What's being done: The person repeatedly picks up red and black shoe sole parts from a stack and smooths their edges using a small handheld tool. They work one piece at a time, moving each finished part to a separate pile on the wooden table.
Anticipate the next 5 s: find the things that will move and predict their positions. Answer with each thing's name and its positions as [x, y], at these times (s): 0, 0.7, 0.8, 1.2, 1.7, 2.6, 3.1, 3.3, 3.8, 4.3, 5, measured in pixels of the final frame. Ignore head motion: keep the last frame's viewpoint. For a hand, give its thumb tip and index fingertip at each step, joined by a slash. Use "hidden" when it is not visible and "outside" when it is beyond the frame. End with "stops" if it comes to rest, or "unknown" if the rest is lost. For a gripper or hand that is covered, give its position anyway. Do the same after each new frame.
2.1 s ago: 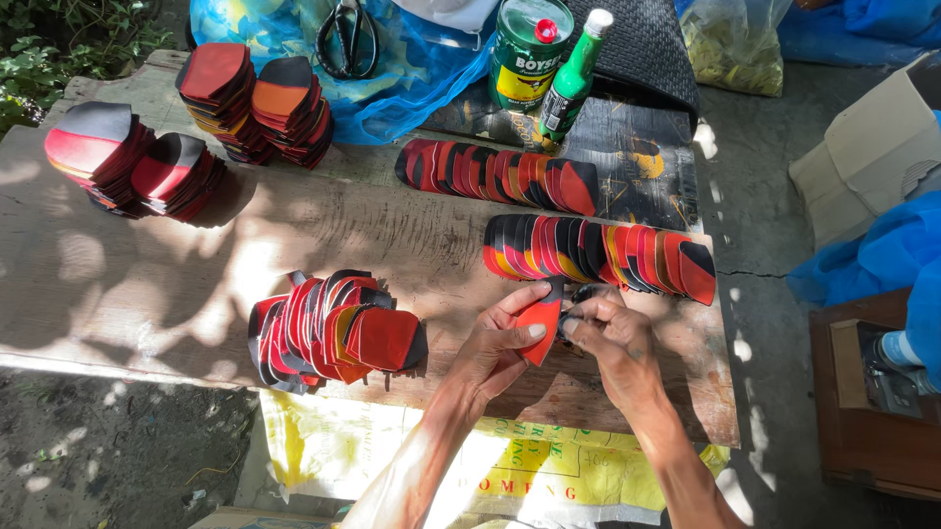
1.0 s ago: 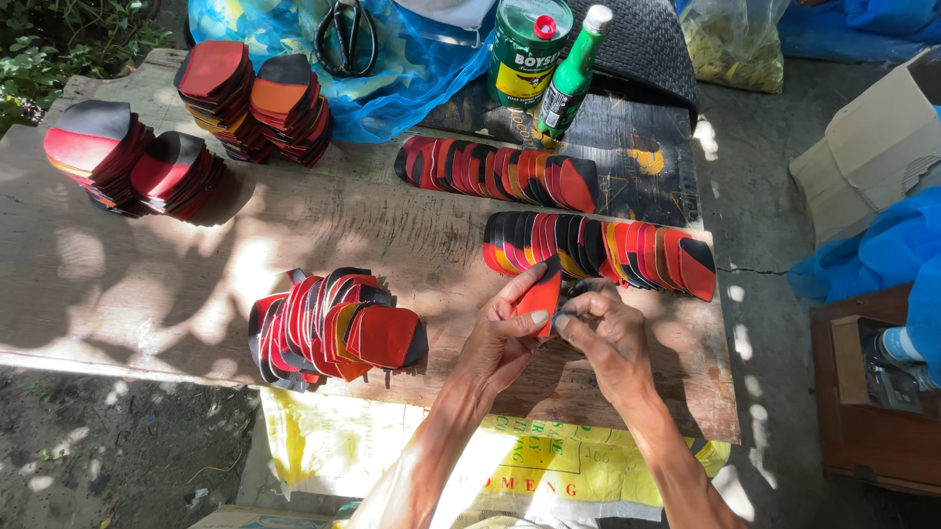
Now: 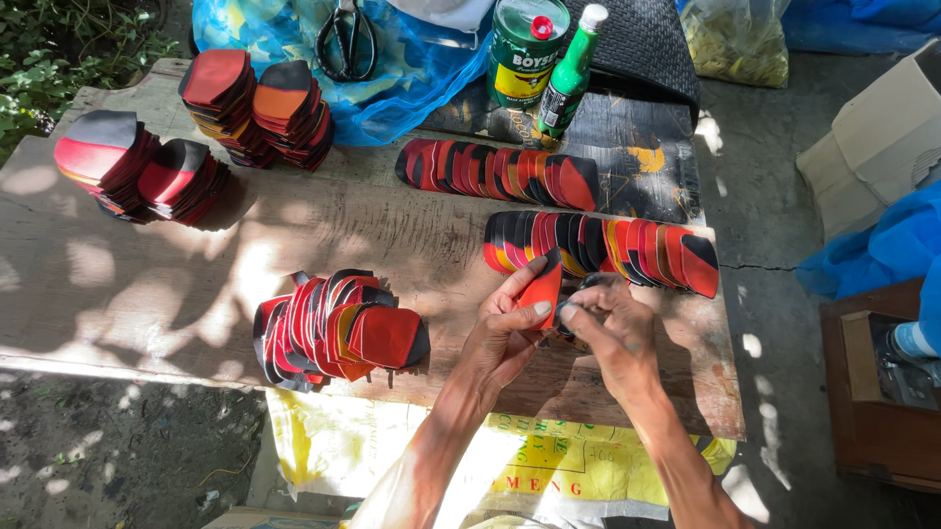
red sole piece with small black tip: [543, 291] [545, 321] [542, 330] [284, 197] [253, 220] [240, 214] stops
red sole piece with black edge: [391, 338] [391, 338] [391, 338] [391, 338] [391, 338] hidden hidden hidden [478, 332] [529, 338] [535, 342]
small handheld edge-smoothing tool: [563, 309] [583, 282] [579, 284] [485, 270] [430, 283] [566, 314] [561, 310] [560, 311] [575, 305] stops
left hand: [544, 307]/[545, 259] [539, 338]/[555, 290] [538, 343]/[556, 295] [287, 214]/[278, 167] [246, 235]/[239, 208] [409, 344]/[411, 317] [393, 344]/[394, 317] [404, 346]/[404, 333] [481, 343]/[488, 306] [529, 350]/[536, 305] [534, 358]/[541, 312]
right hand: [569, 315]/[569, 311] [598, 286]/[601, 272] [596, 282]/[600, 279] [497, 274]/[495, 262] [431, 290]/[438, 282] [574, 318]/[568, 305] [575, 315]/[562, 307] [573, 315]/[561, 307] [578, 315]/[588, 303] [571, 322]/[566, 316] [576, 318]/[579, 316]

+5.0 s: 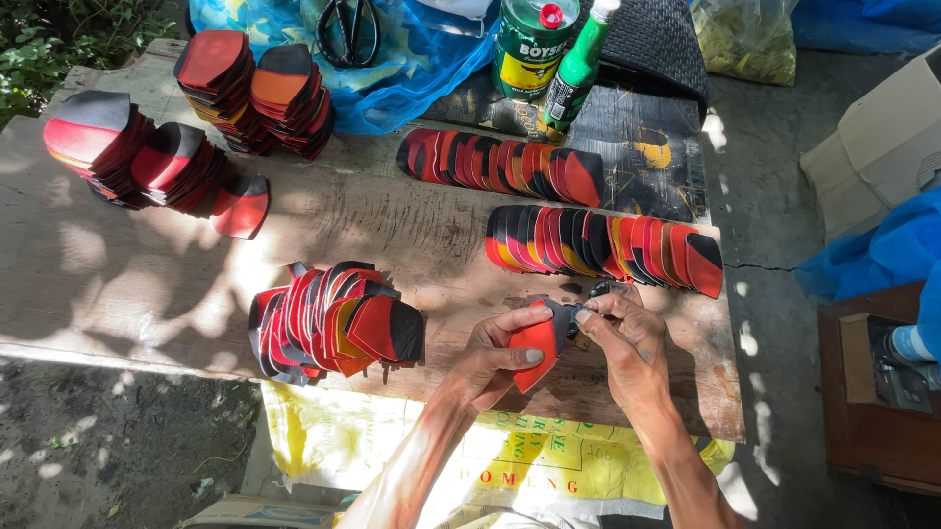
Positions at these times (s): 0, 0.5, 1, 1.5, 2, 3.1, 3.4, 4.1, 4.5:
red sole piece with black edge: [540, 344] [541, 345] [539, 338] [536, 328] [542, 299] [534, 284] [536, 277] [540, 307] [541, 322]
small handheld edge-smoothing tool: [579, 312] [583, 309] [574, 318] [564, 329] [572, 293] [557, 310] [556, 312] [572, 284] [581, 276]
left hand: [538, 360]/[546, 313] [538, 361]/[546, 315] [541, 352]/[547, 306] [541, 338]/[544, 292] [545, 322]/[545, 261] [541, 301]/[533, 245] [535, 299]/[531, 247] [540, 339]/[548, 268] [536, 357]/[551, 284]
right hand: [581, 320]/[585, 318] [584, 317]/[583, 315] [579, 327]/[574, 323] [566, 335]/[566, 332] [578, 302]/[578, 295] [559, 316]/[557, 310] [559, 319]/[559, 310] [577, 292]/[580, 284] [588, 279]/[590, 273]

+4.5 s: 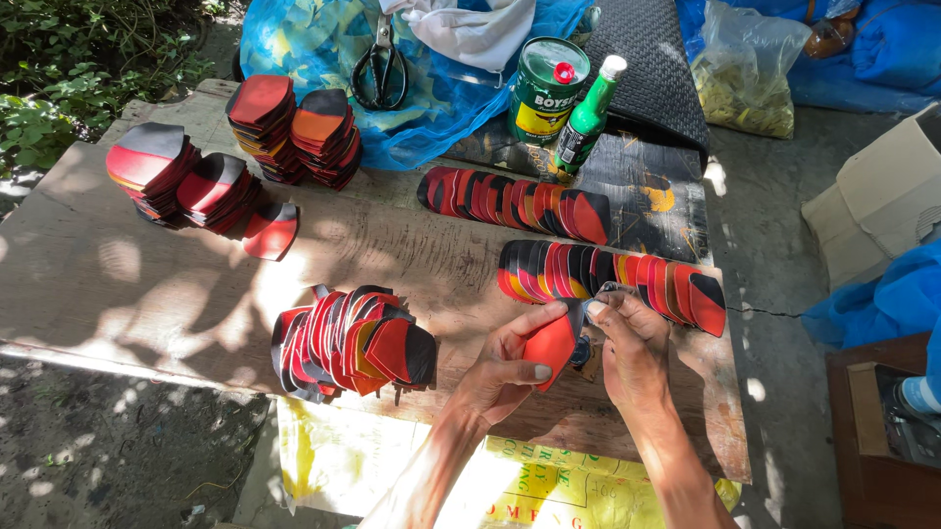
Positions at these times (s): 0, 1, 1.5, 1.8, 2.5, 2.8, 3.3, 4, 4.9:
red sole piece with black edge: [553, 345] [286, 241] [271, 216] [276, 230] stops
half red, half black sole piece: [401, 353] [401, 353] [401, 353] [414, 349] [446, 341] [491, 352] [543, 356] [542, 351] [536, 347]
small handheld edge-smoothing tool: [591, 304] [407, 281] [450, 285] [566, 316] [577, 339] [589, 342] [584, 328] [564, 340] [560, 344]
left hand: [548, 378]/[562, 310] [276, 249]/[271, 221] [295, 242]/[291, 217] [418, 347]/[415, 315] [437, 344]/[450, 321] [500, 357]/[499, 324] [537, 367]/[546, 321] [535, 365]/[546, 317] [533, 358]/[542, 312]
right hand: [597, 307]/[599, 302] [409, 290]/[417, 276] [457, 290]/[462, 277] [574, 323]/[576, 310] [585, 344]/[574, 333] [593, 348]/[600, 334] [591, 335]/[590, 327] [571, 348]/[567, 343] [563, 353]/[559, 345]

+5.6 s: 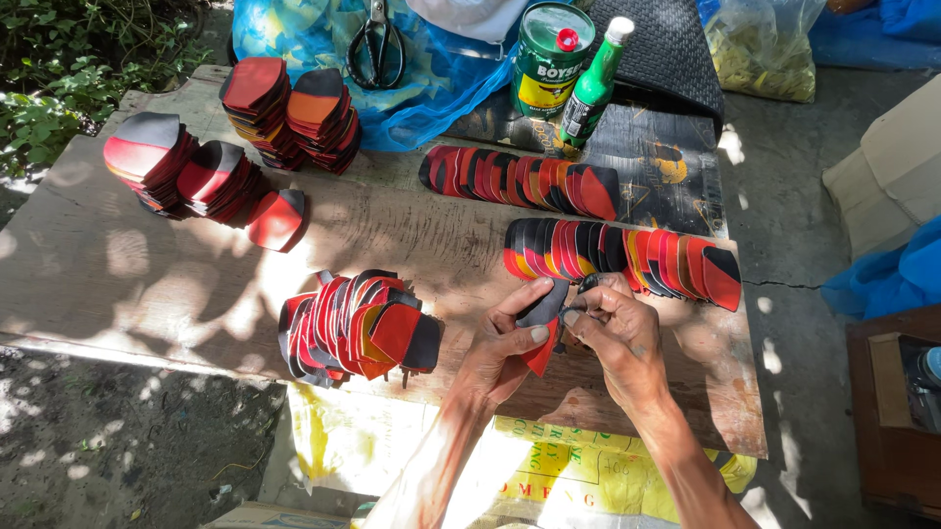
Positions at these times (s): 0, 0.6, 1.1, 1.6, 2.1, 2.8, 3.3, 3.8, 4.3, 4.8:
half red, half black sole piece: [543, 323] [524, 306] [518, 306] [553, 313] [556, 311] [549, 304] [546, 305] [542, 318] [544, 327] [545, 326]
small handheld edge-smoothing tool: [568, 313] [599, 327] [592, 322] [586, 305] [580, 315] [566, 339] [566, 327] [579, 317] [568, 323] [571, 325]
left hand: [543, 333]/[547, 283] [524, 321]/[529, 268] [519, 320]/[522, 271] [551, 335]/[560, 276] [554, 332]/[562, 275] [550, 320]/[556, 265] [545, 327]/[554, 265] [534, 325]/[547, 278] [544, 340]/[550, 290] [546, 338]/[552, 290]
right hand: [570, 321]/[569, 320] [606, 333]/[603, 322] [603, 333]/[594, 319] [591, 315]/[595, 306] [580, 325]/[580, 317] [565, 352]/[568, 338] [565, 335]/[569, 325] [585, 322]/[583, 311] [571, 328]/[573, 319] [569, 333]/[575, 322]

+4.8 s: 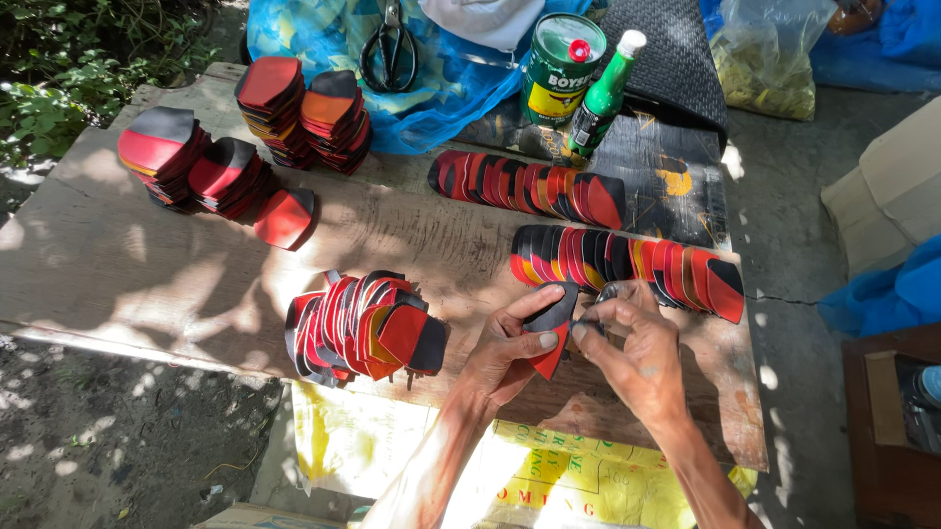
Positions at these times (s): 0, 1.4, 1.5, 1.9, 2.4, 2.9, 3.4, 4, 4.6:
half red, half black sole piece: [551, 328] [303, 218] [302, 220] [317, 218] [295, 217] stops
half red, half dark gray sole piece: [413, 338] [413, 338] [413, 338] [413, 338] [413, 338] [413, 338] [415, 311] [461, 314] [508, 317]
small handheld edge-smoothing tool: [576, 328] [439, 270] [417, 268] [419, 265] [462, 246] [383, 244] [462, 232] [601, 320] [601, 313]
left hand: [551, 340]/[558, 293] [298, 223]/[299, 191] [290, 228]/[297, 197] [306, 232]/[313, 203] [355, 277]/[319, 232] [434, 385]/[418, 356] [421, 377]/[419, 336] [450, 318]/[453, 307] [511, 323]/[509, 296]
right hand: [575, 335]/[580, 324] [446, 279]/[449, 270] [422, 274]/[426, 268] [425, 270]/[425, 261] [464, 250]/[466, 242] [390, 251]/[388, 246] [468, 237]/[469, 229] [607, 324]/[601, 316] [603, 313]/[604, 299]

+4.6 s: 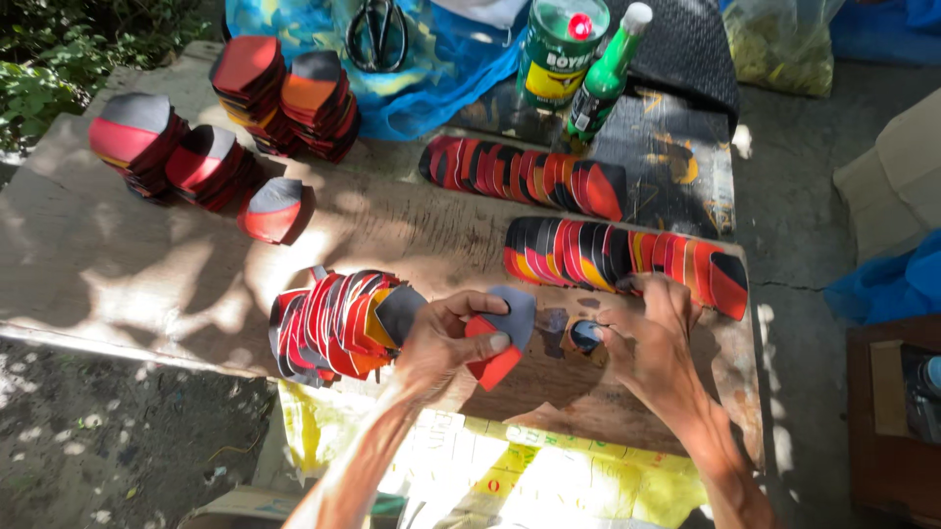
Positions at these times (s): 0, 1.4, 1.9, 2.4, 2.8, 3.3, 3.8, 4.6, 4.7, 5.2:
half red, half dark gray sole piece: [500, 335] [561, 291] [557, 272] [557, 271] [551, 265] [546, 259] [543, 265] [537, 272] [538, 278] [547, 302]
small handheld edge-smoothing tool: [598, 332] [589, 295] [578, 291] [585, 279] [573, 290] [571, 299] [569, 299] [560, 319] [572, 297] [584, 281]
left hand: [503, 342]/[501, 312] [558, 292]/[568, 251] [555, 291]/[560, 232] [557, 288]/[559, 230] [554, 285]/[551, 222] [550, 285]/[545, 224] [544, 286]/[544, 226] [535, 295]/[537, 237] [533, 295]/[538, 241] [536, 317]/[558, 265]
right hand: [601, 332]/[603, 318] [596, 299]/[596, 288] [585, 297]/[585, 291] [588, 284]/[588, 278] [577, 294]/[578, 288] [573, 304]/[574, 293] [573, 304]/[574, 292] [564, 318]/[566, 311] [576, 309]/[579, 301] [588, 286]/[590, 278]

